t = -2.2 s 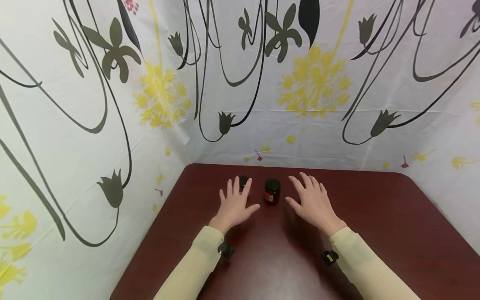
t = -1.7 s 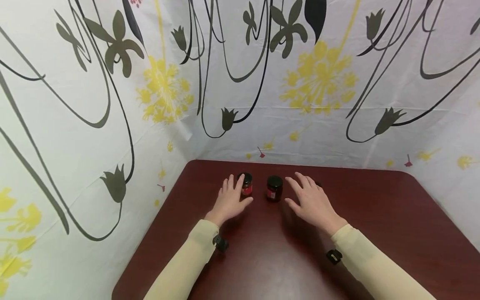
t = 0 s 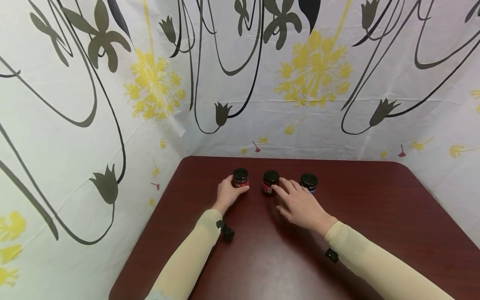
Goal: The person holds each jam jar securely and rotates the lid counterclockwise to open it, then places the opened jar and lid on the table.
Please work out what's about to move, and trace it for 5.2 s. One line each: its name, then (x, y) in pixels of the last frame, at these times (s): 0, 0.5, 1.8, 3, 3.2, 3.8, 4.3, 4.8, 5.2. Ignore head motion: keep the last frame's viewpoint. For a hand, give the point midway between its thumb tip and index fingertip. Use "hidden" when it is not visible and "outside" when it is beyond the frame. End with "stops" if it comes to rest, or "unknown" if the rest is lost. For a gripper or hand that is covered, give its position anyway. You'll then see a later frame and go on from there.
small glass jam jar with red label: (241, 181) (241, 180) (244, 178) (253, 181) (254, 182) (258, 184) (261, 187) stops
black jar lid with white underside: (241, 173) (241, 173) (247, 171) (261, 174) (263, 176) (267, 180) (269, 183) stops
left hand: (247, 182) (248, 181) (251, 177) (262, 181) (263, 182) (267, 184) (270, 187) (273, 188) (273, 190)
right hand: (279, 196) (280, 195) (281, 176) (282, 171) (282, 171) (277, 173) (276, 177) stops

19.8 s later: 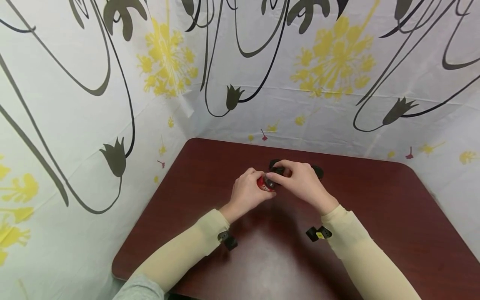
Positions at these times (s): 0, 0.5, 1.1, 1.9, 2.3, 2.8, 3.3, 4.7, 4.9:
small glass jam jar with red label: (265, 182) (263, 181) (260, 179) (252, 177) (246, 175) (240, 174) (234, 172) (229, 168) (228, 168)
black jar lid with white underside: (276, 174) (279, 172) (283, 174) (288, 182) (292, 186) (304, 194) (316, 197) (350, 206) (351, 207)
left hand: (276, 185) (273, 185) (267, 183) (257, 179) (252, 178) (246, 176) (241, 174) (235, 169) (235, 169)
right hand: (275, 172) (277, 170) (280, 173) (290, 184) (295, 188) (306, 195) (317, 196) (352, 206) (353, 208)

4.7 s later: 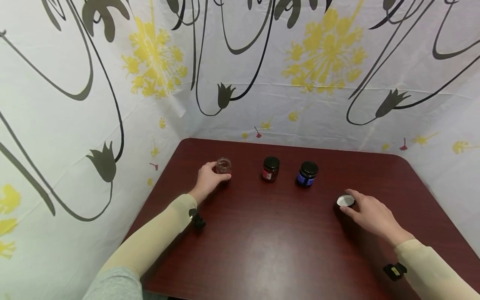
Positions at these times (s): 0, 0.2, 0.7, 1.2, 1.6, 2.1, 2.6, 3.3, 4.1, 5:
black jar lid with white underside: (345, 201) (346, 202) (347, 205) (348, 207) (350, 209) stops
left hand: (229, 169) (229, 169) (229, 169) (229, 170) (229, 170) (229, 171) (230, 172) (229, 167) (224, 164) (222, 160)
right hand: (347, 201) (348, 202) (349, 206) (349, 208) (351, 210) (353, 213) (351, 215) (352, 210) (357, 197) (351, 183)

